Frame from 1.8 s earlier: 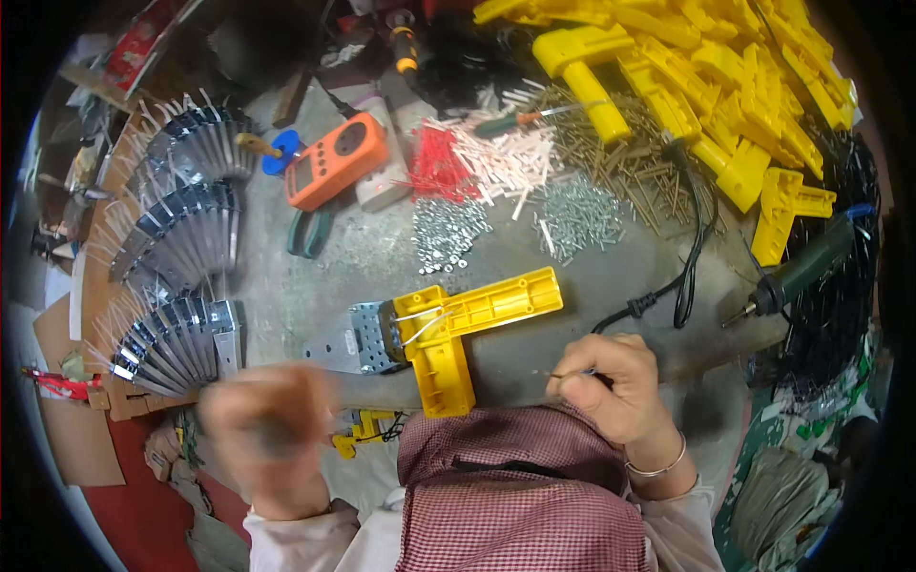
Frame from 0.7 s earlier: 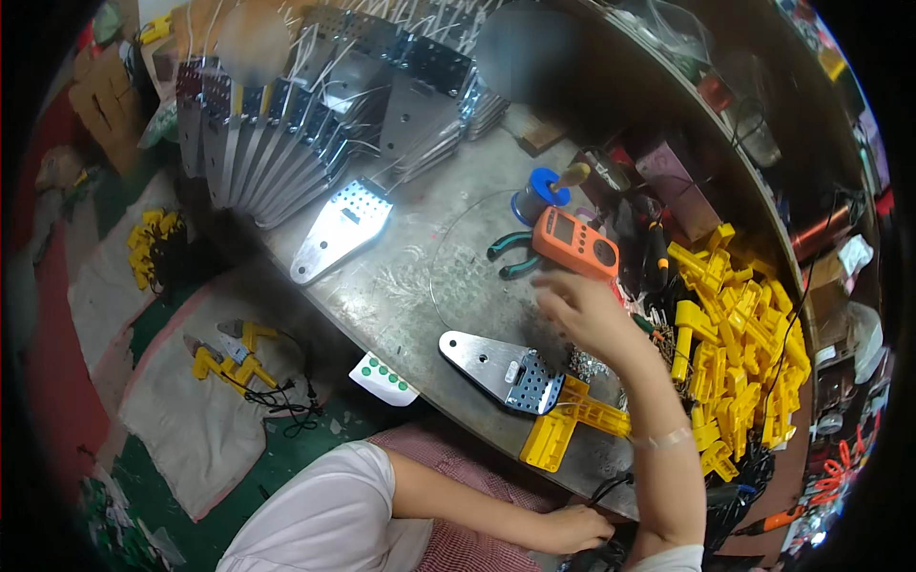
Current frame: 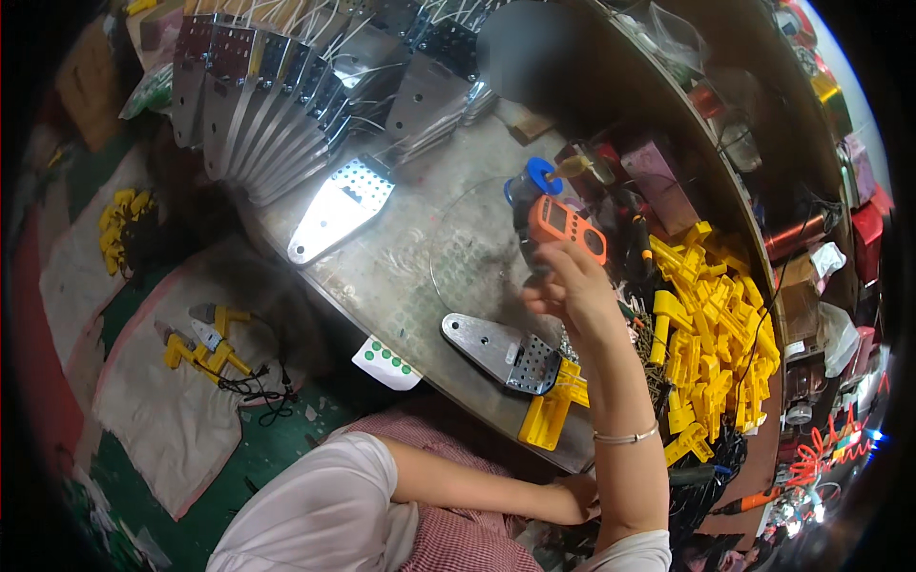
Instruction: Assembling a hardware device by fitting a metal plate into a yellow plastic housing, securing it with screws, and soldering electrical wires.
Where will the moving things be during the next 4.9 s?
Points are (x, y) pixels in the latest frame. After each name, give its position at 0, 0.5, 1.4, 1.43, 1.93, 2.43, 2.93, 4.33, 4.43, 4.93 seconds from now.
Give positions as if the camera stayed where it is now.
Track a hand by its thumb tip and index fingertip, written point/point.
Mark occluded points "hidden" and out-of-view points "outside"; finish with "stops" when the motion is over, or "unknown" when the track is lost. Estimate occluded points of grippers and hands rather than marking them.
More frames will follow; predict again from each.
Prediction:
black power cord: (612, 455) (624, 447) (637, 457) (637, 456) (641, 456) (640, 454) (633, 453) (647, 460) stops
teal-handled pliers: (541, 269) (688, 484) (623, 517) (622, 517) (609, 513) (608, 512) (600, 510) (605, 510) (608, 509) (632, 538)
left hand: (600, 510)/(603, 502) (593, 495)/(601, 489) (610, 487)/(614, 482) (610, 485)/(614, 480) (606, 482)/(612, 477) (613, 489)/(618, 482) (610, 487)/(611, 482) (614, 491)/(620, 489) (612, 495)/(607, 487) (614, 479)/(610, 475)
right hand: (540, 253)/(536, 261) (638, 506)/(646, 503) (579, 530)/(592, 518) (578, 534)/(592, 525) (572, 547)/(581, 515) (572, 546)/(582, 522) (567, 540)/(581, 519) (588, 541)/(601, 519) (595, 542)/(604, 517) (615, 556)/(632, 547)

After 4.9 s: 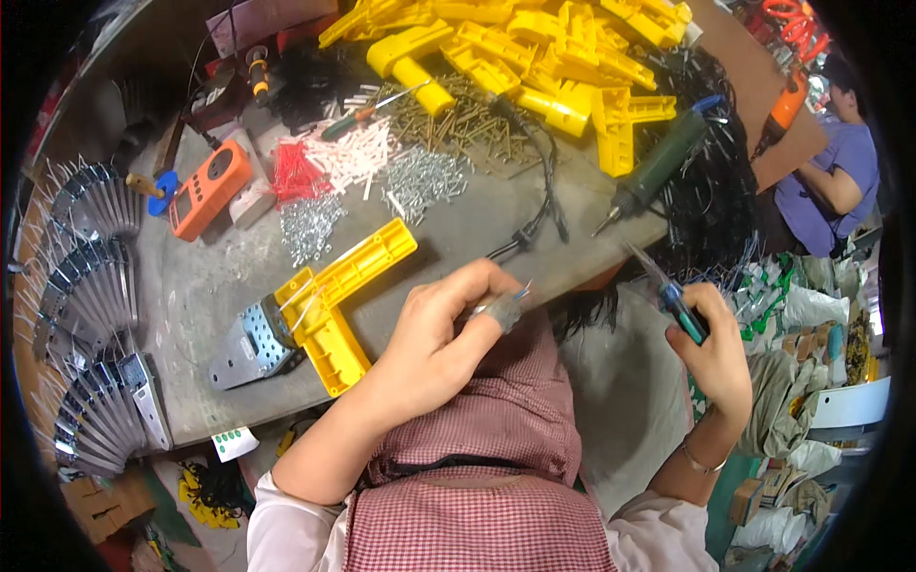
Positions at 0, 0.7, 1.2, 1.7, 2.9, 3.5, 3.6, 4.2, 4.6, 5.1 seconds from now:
yellow plastic housing with metal plate: (306, 313) (306, 313) (306, 313) (306, 313) (306, 313) (306, 313) (306, 313) (306, 313) (306, 313) (335, 324)
black power cord: (524, 237) (540, 239) (528, 240) (506, 226) (485, 232) (489, 221) (485, 220) (454, 190) (418, 201) (431, 242)
teal-handled pliers: (673, 297) (628, 216) (650, 194) stops
small red wire piece: hidden hidden hidden hidden hidden hidden (289, 181) (300, 234) hidden hidden
left hand: (503, 315)/(505, 304) (496, 332)/(503, 307) (471, 320)/(482, 288) (411, 308)/(403, 275) (264, 230)/(267, 210) (289, 193)/(287, 174) (277, 195)/(278, 170) (296, 275)/(266, 260) (281, 335)/(288, 305) (289, 329)/(287, 311)
right hand: (674, 336)/(684, 309) (623, 222)/(639, 214) (584, 251)/(593, 222) (430, 301)/(443, 289) (406, 316)/(402, 306) (419, 320)/(389, 322) (413, 297)/(383, 306) (341, 260)/(350, 256) (334, 300)/(330, 288) (355, 346)/(375, 331)

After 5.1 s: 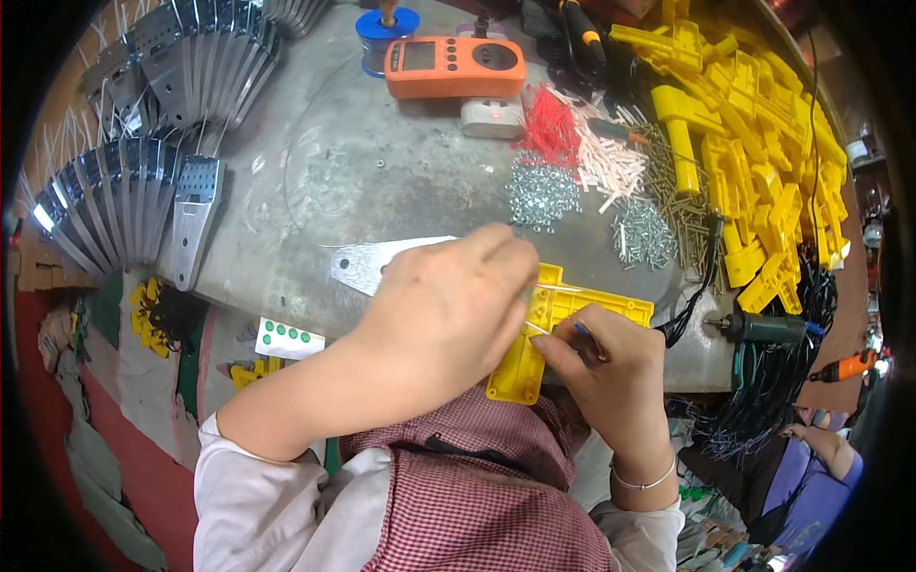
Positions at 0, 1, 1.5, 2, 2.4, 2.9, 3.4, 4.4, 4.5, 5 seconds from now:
yellow plastic housing with metal plate: (535, 312) (539, 277) (531, 337) (536, 277) (544, 287) (548, 288) (551, 286) (552, 306) (555, 306) (560, 315)
black power cord: (678, 320) (687, 323) (695, 319) (693, 306) (678, 317) (680, 320) (678, 319) (699, 300) stops
small red wire piece: hidden (545, 330) (524, 298) (546, 326) (522, 351) (522, 337) (517, 344) (554, 333) stops
left hand: (501, 290)/(517, 273) (523, 320)/(545, 307) (530, 313)/(543, 298) (527, 326)/(555, 306) (517, 335)/(545, 323) (529, 337)/(548, 320) (515, 341)/(543, 326) (518, 299)/(543, 280) (523, 298)/(547, 280) (535, 299)/(555, 279)
right hand: (538, 342)/(568, 344) (579, 317)/(583, 316) (582, 312)/(575, 296) (571, 323)/(574, 320) (567, 333)/(573, 324) (562, 349)/(577, 328) (563, 349)/(583, 333) (575, 328)/(592, 321) (575, 334)/(586, 324) (589, 304)/(592, 290)

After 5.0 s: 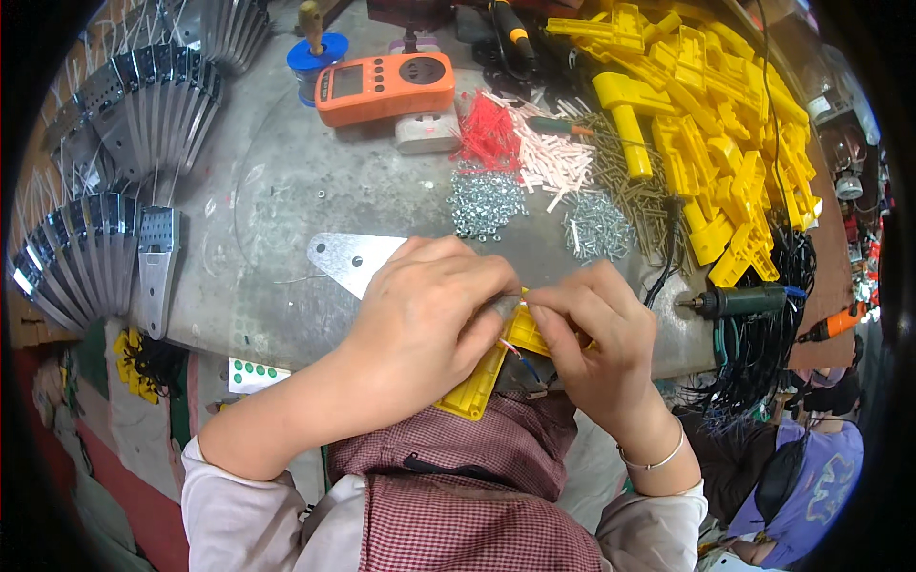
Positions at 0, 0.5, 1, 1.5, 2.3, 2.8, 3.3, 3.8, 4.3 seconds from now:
yellow plastic housing with metal plate: (515, 323) (509, 324) (509, 328) (479, 334) (482, 345) (491, 321) (482, 317) (488, 323) (495, 296)
black power cord: (658, 286) (658, 286) (647, 310) (644, 309) (639, 275) (632, 308) (640, 311) (642, 296) (642, 287)
small red wire piece: (507, 345) (507, 345) hidden hidden hidden hidden (473, 346) (481, 343) hidden
left hand: (484, 311)/(501, 289) (470, 315)/(490, 297) (473, 324)/(490, 309) (464, 311)/(479, 287) (470, 315)/(484, 301) (464, 323)/(482, 298) (456, 324)/(476, 298) (464, 322)/(479, 307) (478, 348)/(480, 328)
right hand: (541, 309)/(540, 294) (537, 330)/(543, 320) (568, 345)/(570, 328) (514, 314)/(514, 303) (513, 316)/(527, 310) (518, 366)/(542, 341) (505, 331)/(514, 325) (511, 335)/(517, 325) (512, 329)/(514, 326)

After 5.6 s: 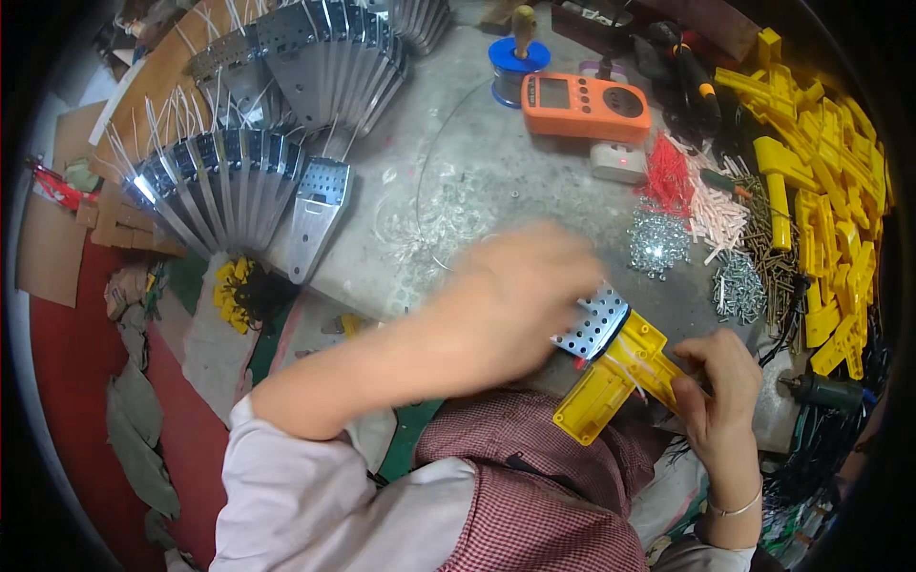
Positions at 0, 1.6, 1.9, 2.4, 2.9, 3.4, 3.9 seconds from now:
black power cord: (776, 346) (744, 396) stops
black and orange soldering iron: (698, 80) (819, 363) (796, 374) stops
thin solder wire: (421, 183) (542, 182) (553, 194) (553, 192) (555, 195) (549, 199) (561, 196)
left hand: (567, 317)/(583, 292) (590, 335)/(640, 336) (602, 345)/(651, 348) (601, 343)/(651, 346) (591, 336)/(648, 344) (592, 343)/(651, 349) (596, 347)/(650, 352)
right hand: (675, 376)/(683, 366) (875, 326)/(859, 312) (854, 334)/(835, 340) (844, 338)/(829, 335) (845, 344)/(833, 337) (842, 347)/(830, 339) (841, 342)/(827, 342)

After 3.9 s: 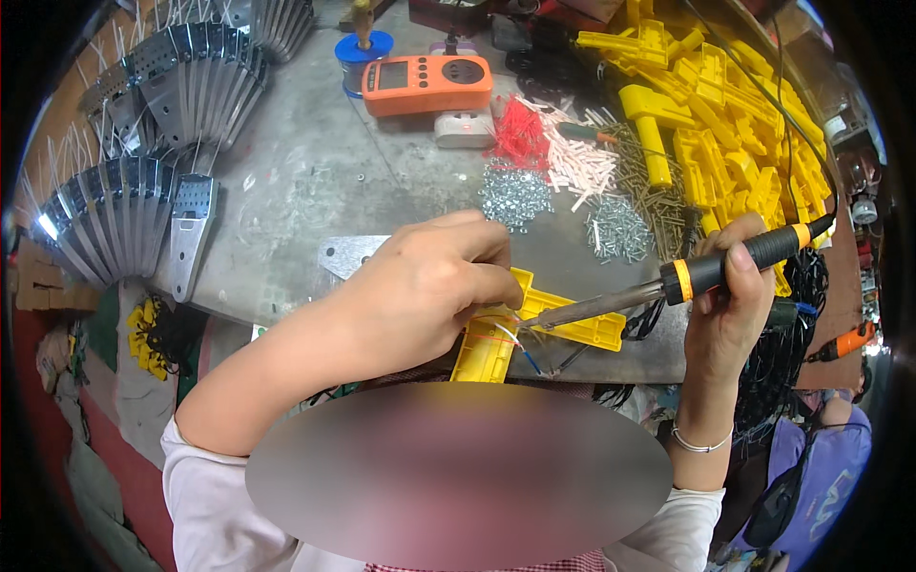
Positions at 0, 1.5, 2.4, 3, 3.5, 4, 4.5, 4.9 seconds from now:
yellow plastic housing with metal plate: (510, 306) (510, 306) (510, 306) (504, 310) (503, 287) (500, 295) (510, 309) (515, 299)
black power cord: (644, 320) (644, 320) (644, 320) (644, 320) (649, 298) (660, 307) (664, 285) (660, 284)
black and orange soldering iron: (681, 280) (690, 316) (723, 298) (570, 17) (558, 23) (544, 31) (544, 31) hidden
thin solder wire: (384, 160) (371, 179) (282, 169) stops
left hand: (459, 303)/(515, 296) (480, 324)/(507, 307) (455, 338)/(477, 297) (494, 353)/(515, 340) (481, 340)/(516, 314) (471, 341)/(500, 328) (485, 304)/(517, 265) (488, 324)/(514, 303)
right hand: (738, 239)/(723, 246) (740, 269)/(726, 265) (775, 263)/(753, 270) (561, 44)/(566, 15) (540, 367)/(550, 341) (536, 351)/(550, 344) (563, 366)/(576, 307) (539, 320)/(556, 287)

